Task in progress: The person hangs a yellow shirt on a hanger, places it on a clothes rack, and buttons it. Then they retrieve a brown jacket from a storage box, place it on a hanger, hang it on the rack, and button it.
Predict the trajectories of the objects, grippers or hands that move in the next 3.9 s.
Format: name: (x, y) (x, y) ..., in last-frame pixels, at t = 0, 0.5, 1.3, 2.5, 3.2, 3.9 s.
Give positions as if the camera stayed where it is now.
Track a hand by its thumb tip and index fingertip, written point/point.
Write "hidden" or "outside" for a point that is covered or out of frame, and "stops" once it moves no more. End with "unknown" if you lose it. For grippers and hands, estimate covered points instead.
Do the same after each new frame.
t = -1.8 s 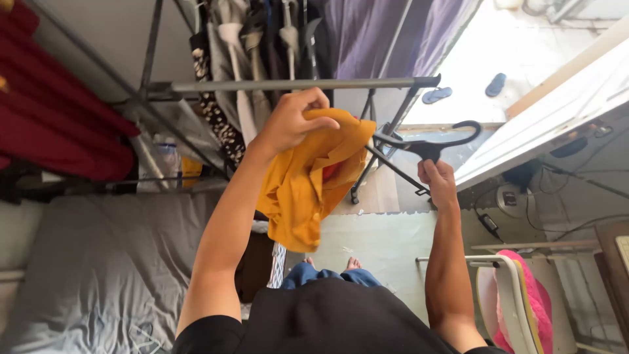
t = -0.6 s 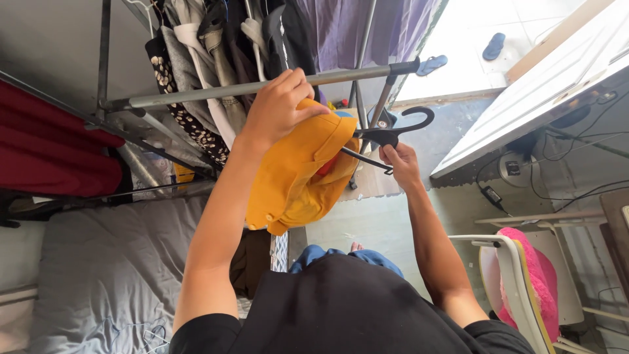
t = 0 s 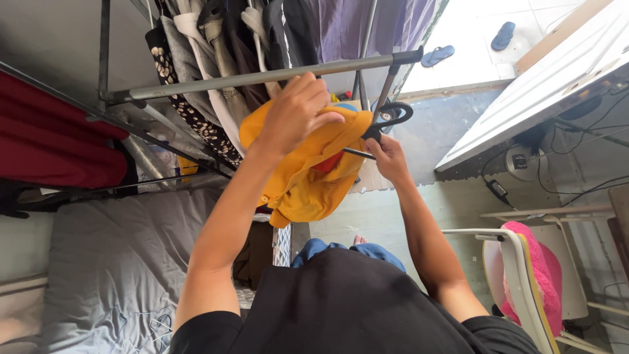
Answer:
yellow button-up shirt: (313, 165) (319, 169) (293, 168) (305, 164) (319, 147) (321, 145)
black plastic hanger: (374, 131) (376, 123) (340, 117) (296, 119) (301, 88) (312, 98)
left hand: (345, 118)/(319, 111) (319, 136)/(305, 125) (285, 147)/(266, 142) (251, 156)/(229, 161) (264, 132)/(243, 137) (288, 142)/(266, 150)
right hand: (367, 137)/(366, 150) (376, 130)/(376, 139) (350, 164)/(359, 145) (384, 110)/(385, 110) (390, 107)/(394, 110) (344, 134)/(355, 139)

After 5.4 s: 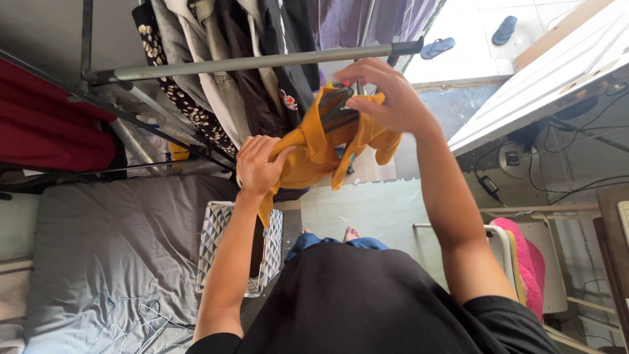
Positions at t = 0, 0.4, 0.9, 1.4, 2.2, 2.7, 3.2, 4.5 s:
yellow button-up shirt: (319, 143) (319, 153) (327, 142) (336, 146) (349, 143) (371, 136) (396, 140) (384, 147)
black plastic hanger: (337, 101) (349, 107) (366, 103) (379, 102) (381, 105) (425, 99) (436, 111) (407, 126)
left hand: (295, 145)/(282, 146) (301, 153)/(278, 128) (257, 152)/(252, 136) (259, 158)/(260, 160) (226, 151)/(250, 133) (266, 150)/(266, 152) (268, 143)/(272, 148) (284, 145)/(288, 153)
right hand: (346, 99)/(336, 80) (343, 90)/(347, 102) (364, 83)/(364, 95) (383, 73)/(386, 92) (389, 80)/(390, 97) (451, 72)/(447, 93) (456, 82)/(447, 99) (432, 115)/(416, 125)

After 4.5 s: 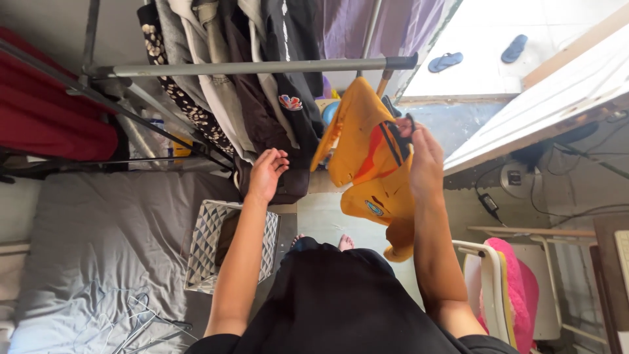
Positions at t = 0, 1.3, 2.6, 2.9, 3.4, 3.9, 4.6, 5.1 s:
yellow button-up shirt: (371, 157) (325, 133) (339, 142) (346, 135) (338, 116) (345, 140) stops
black plastic hanger: (398, 138) (336, 97) (358, 91) (355, 87) (352, 85) (347, 79) stops
left hand: (275, 149)/(278, 157) (326, 87)/(318, 78) (270, 152)/(272, 152) (272, 188)/(276, 186) (279, 190)/(283, 189) (300, 183)/(302, 184) (311, 162)/(313, 163) (325, 163)/(321, 165)
right hand: (416, 129)/(400, 138) (336, 85)/(331, 88) (373, 55)/(368, 65) (365, 48)/(365, 58) (361, 59)/(360, 51) (336, 194)/(339, 183) (319, 174)/(335, 178) (334, 160)/(342, 162)

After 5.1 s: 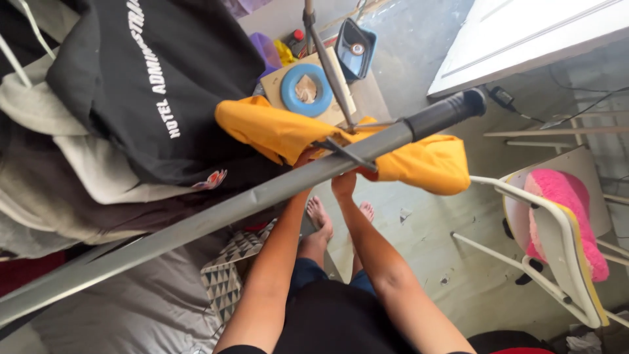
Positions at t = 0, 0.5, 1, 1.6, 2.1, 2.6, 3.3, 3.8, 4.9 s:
yellow button-up shirt: (339, 146) (337, 147) (343, 148) (351, 167) (362, 180) (367, 204) (376, 231) (375, 225) (374, 219)
left hand: (322, 160)/(318, 162) (321, 151)/(319, 154) (316, 166)/(317, 166) (318, 214)/(316, 211) (329, 210)/(328, 207) (334, 211)/(333, 208) (347, 217)/(344, 212) (350, 217)/(351, 215) (353, 214)/(349, 212)
right hand: (335, 159)/(345, 156) (332, 157)/(341, 155) (336, 185)/(340, 184) (345, 214)/(346, 210) (366, 209)/(365, 206) (377, 208)/(375, 208) (371, 229)/(372, 224) (367, 225)/(366, 216) (356, 229)/(360, 225)

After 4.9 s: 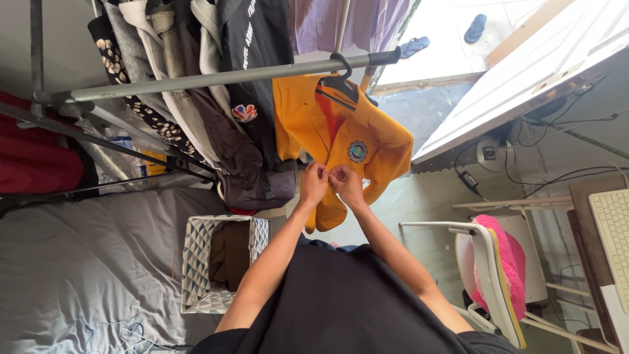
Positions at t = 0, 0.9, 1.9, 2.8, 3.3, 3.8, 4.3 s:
yellow button-up shirt: (339, 138) (338, 139) (337, 135) (336, 136) (328, 130) stops
left hand: (327, 170)/(325, 169) (325, 169)/(323, 166) (320, 162)/(313, 163) (313, 169)/(308, 167) (303, 155)/(299, 155) (315, 159)/(308, 152) (321, 162)/(317, 159)
right hand: (327, 175)/(330, 174) (328, 168)/(329, 170) (341, 147)/(340, 150) (333, 149)/(335, 145) (322, 186)/(325, 181) (333, 163)/(333, 165) (329, 158)/(330, 162)

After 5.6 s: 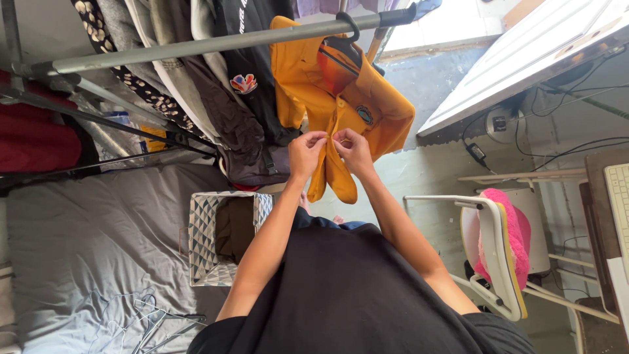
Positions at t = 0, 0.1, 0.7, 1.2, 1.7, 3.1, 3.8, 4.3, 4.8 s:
left hand: (326, 140)/(326, 134) (325, 138)/(327, 133) (325, 138)/(325, 137) (325, 137)/(322, 137) (319, 141)/(319, 145) (324, 140)/(322, 138) (316, 162)/(316, 159) (318, 156)/(318, 155) (298, 78)/(294, 81)
right hand: (332, 142)/(333, 138) (332, 140)/(334, 136) (326, 147)/(329, 143) (325, 144)/(329, 143) (324, 149)/(327, 149) (330, 138)/(331, 140) (333, 156)/(331, 155) (345, 151)/(342, 149) (373, 122)/(370, 119)

